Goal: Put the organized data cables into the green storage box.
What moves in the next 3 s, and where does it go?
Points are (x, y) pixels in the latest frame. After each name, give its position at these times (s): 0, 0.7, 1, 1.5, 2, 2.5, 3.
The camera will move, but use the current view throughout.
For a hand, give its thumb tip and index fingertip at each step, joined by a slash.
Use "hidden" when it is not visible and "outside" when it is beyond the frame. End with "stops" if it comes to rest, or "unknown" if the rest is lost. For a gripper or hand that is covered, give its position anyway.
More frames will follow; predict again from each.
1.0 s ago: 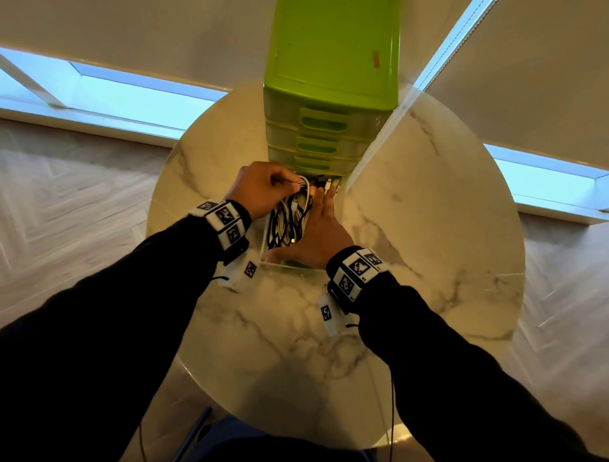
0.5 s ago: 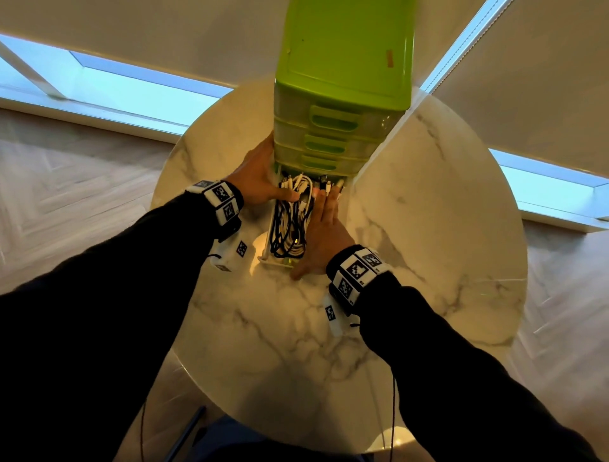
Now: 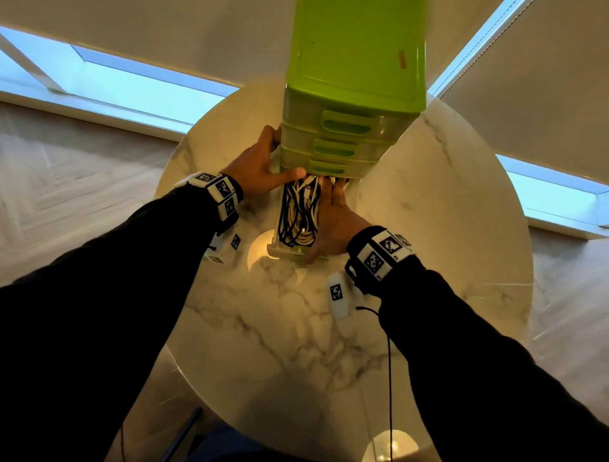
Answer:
bundle of black and white data cables: (302, 210) (302, 206) (303, 204) (307, 193) (315, 183) (308, 178) (327, 180)
clear plastic drawer with green handle: (308, 219) (309, 214) (310, 214) (314, 202) (316, 192) (317, 187) (323, 188)
left hand: (304, 173)/(284, 142) (316, 178)/(283, 137) (313, 177)/(283, 133) (305, 168)/(287, 129) (310, 177)/(283, 128) (301, 168)/(289, 125) (323, 169)/(286, 136)
right hand: (297, 264)/(329, 172) (288, 242)/(320, 183) (304, 245)/(318, 191) (313, 222)/(319, 192) (333, 206)/(312, 191) (328, 198)/(317, 184) (333, 209)/(363, 154)

